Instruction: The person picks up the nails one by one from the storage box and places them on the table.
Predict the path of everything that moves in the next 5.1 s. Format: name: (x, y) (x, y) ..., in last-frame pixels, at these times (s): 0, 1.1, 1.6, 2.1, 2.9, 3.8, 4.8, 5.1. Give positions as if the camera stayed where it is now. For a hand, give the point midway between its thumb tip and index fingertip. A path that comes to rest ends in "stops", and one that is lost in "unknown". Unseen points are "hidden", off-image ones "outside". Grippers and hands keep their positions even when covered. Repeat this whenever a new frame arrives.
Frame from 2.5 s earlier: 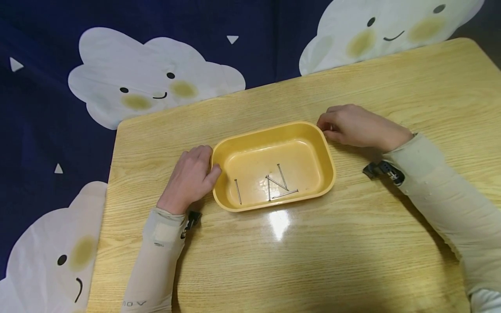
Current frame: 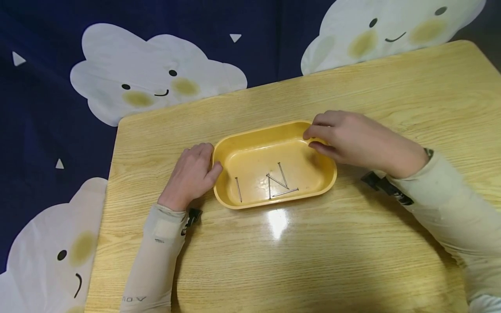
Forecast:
right hand: (312, 144) (297, 167) (293, 172) (289, 177) (284, 185) (288, 191) (291, 189) (291, 189)

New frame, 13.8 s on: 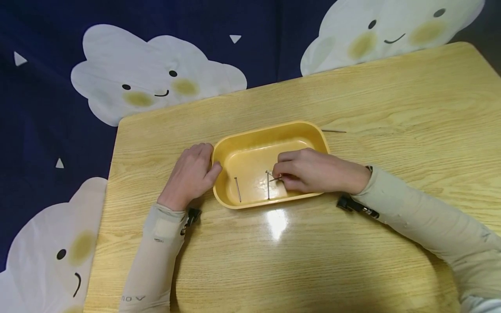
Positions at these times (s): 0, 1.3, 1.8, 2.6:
silver metal nail: (282, 177) (282, 171) (283, 168) (291, 160)
right hand: (283, 179) (285, 173) (287, 170) (292, 163)

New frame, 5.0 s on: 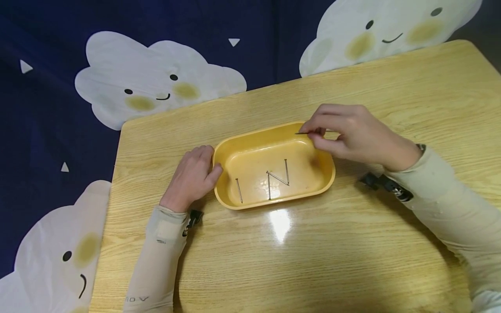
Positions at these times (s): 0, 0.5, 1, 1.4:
silver metal nail: (308, 132) (310, 131) (312, 127) (315, 121)
right hand: (310, 136) (312, 133) (314, 129) (316, 125)

